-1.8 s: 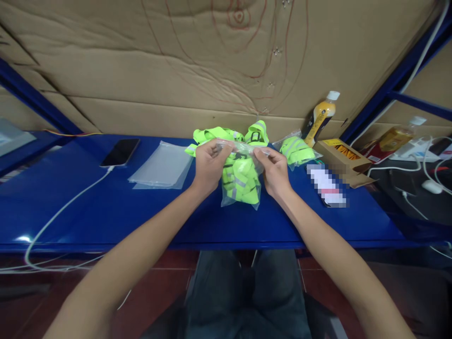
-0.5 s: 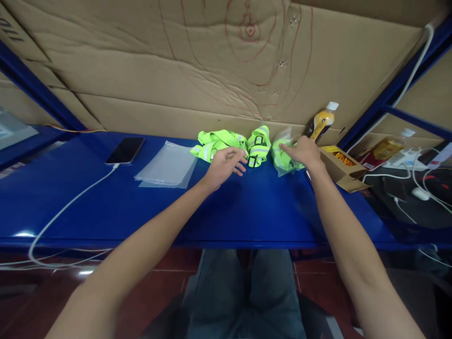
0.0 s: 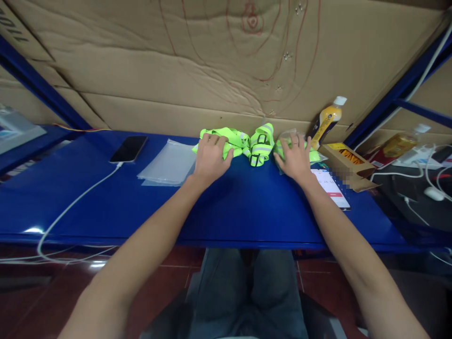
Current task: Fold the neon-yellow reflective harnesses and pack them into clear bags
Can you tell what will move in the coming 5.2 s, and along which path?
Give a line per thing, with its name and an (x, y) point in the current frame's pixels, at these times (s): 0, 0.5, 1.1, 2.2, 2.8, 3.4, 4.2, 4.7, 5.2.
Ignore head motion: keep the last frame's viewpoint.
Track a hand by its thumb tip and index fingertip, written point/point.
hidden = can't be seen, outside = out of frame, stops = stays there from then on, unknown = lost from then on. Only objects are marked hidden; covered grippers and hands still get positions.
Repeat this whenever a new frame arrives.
clear bag packed with a neon-yellow harness: (289, 149) (304, 149) stops
neon-yellow reflective harness with black buckle: (261, 145) (257, 144) (282, 107) hidden (270, 132) (268, 127) (269, 139) (271, 142) (275, 142)
right hand: (275, 153)/(280, 139) (261, 151)/(254, 135) (295, 59)/(286, 84) (295, 82)/(289, 78) (268, 113)/(281, 103) (276, 96)/(289, 96) (267, 113)/(277, 118) unknown

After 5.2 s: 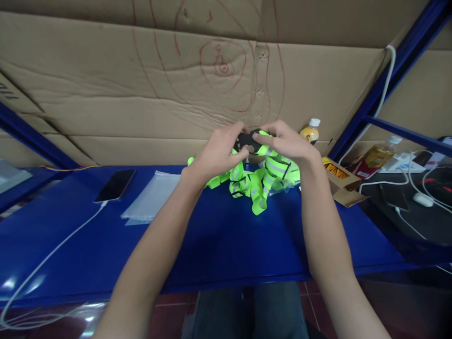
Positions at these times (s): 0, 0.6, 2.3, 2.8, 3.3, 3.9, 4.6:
neon-yellow reflective harness with black buckle: (257, 169) (249, 173) hidden (220, 189) (218, 203) (238, 209) (240, 201)
right hand: (250, 138)/(264, 145) (245, 155)/(243, 140) unknown

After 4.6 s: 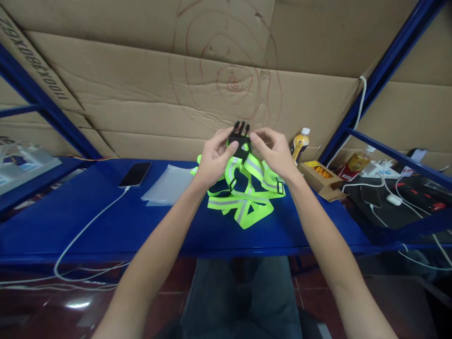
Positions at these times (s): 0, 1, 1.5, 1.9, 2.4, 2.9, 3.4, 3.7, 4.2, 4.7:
neon-yellow reflective harness with black buckle: (244, 184) (228, 175) (226, 166) (230, 188) (234, 190) (238, 190) (238, 190) (238, 190) (237, 187) (238, 176)
left hand: (241, 145)/(243, 129) (143, 96)/(144, 94) unknown
right hand: (247, 134)/(249, 142) (318, 115)/(322, 121) (389, 124)/(401, 133) (382, 100)/(387, 78) (256, 141)/(250, 135) (256, 144)/(251, 141) (257, 145)/(250, 138) (255, 149)/(248, 139) (242, 156)/(237, 126) (251, 145)/(251, 144)

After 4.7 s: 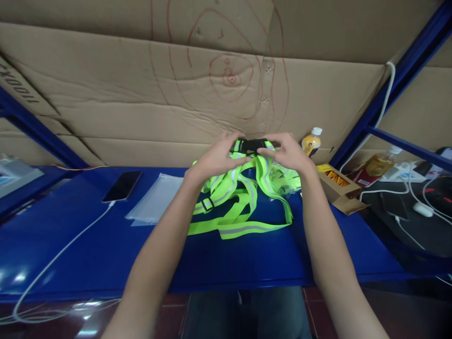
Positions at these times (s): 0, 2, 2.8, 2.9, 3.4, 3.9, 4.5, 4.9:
neon-yellow reflective harness with black buckle: (239, 188) (237, 183) (236, 186) (235, 183) (231, 181) (242, 166) (252, 181) (246, 177)
left hand: (247, 160)/(247, 142) (246, 133)/(241, 155) (252, 155)/(248, 145) (252, 153)/(246, 150) (241, 164)/(238, 149) (250, 139)/(243, 135) (261, 156)/(252, 157) (255, 162)/(244, 152)
right hand: (254, 151)/(254, 150) (258, 148)/(260, 154) (246, 164)/(264, 164) (247, 160)/(263, 162) (237, 163)/(233, 149) (249, 153)/(266, 156) (241, 160)/(268, 159) (240, 167)/(257, 163)

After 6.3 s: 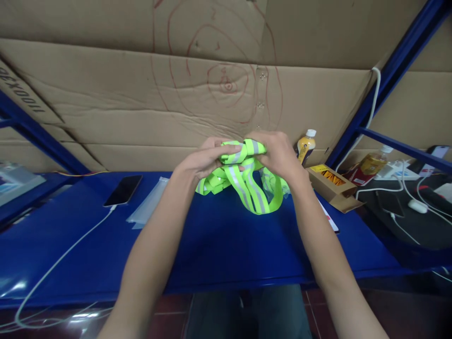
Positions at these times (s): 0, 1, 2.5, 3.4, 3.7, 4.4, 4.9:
neon-yellow reflective harness with black buckle: (247, 167) (247, 158) (240, 154) (258, 191) (258, 193) (249, 198) (245, 193)
left hand: (248, 150)/(242, 155) (247, 142)/(243, 152) (244, 151)/(239, 149) (263, 194)/(253, 175) (266, 200)/(261, 190) (259, 207)/(251, 189) (238, 180)/(240, 180)
right hand: (254, 154)/(244, 150) (253, 153)/(241, 146) (247, 160)/(232, 144) (267, 175)/(266, 176) (265, 179)/(259, 176) (245, 193)/(244, 187) (240, 194)/(246, 184)

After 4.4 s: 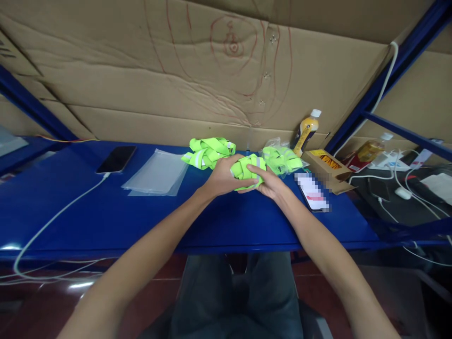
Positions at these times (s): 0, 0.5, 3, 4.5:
neon-yellow reflective harness with black buckle: (248, 172) (244, 166) (252, 162) (224, 189)
empty clear plastic bag: (155, 172) (155, 172) (212, 170) (218, 141)
left hand: (258, 181)/(250, 164) (238, 153)/(240, 154) (208, 146)/(211, 156) (214, 143)/(207, 144)
right hand: (245, 166)/(243, 162) (240, 166)/(246, 159) (250, 159)/(252, 154) (228, 189)/(213, 185)

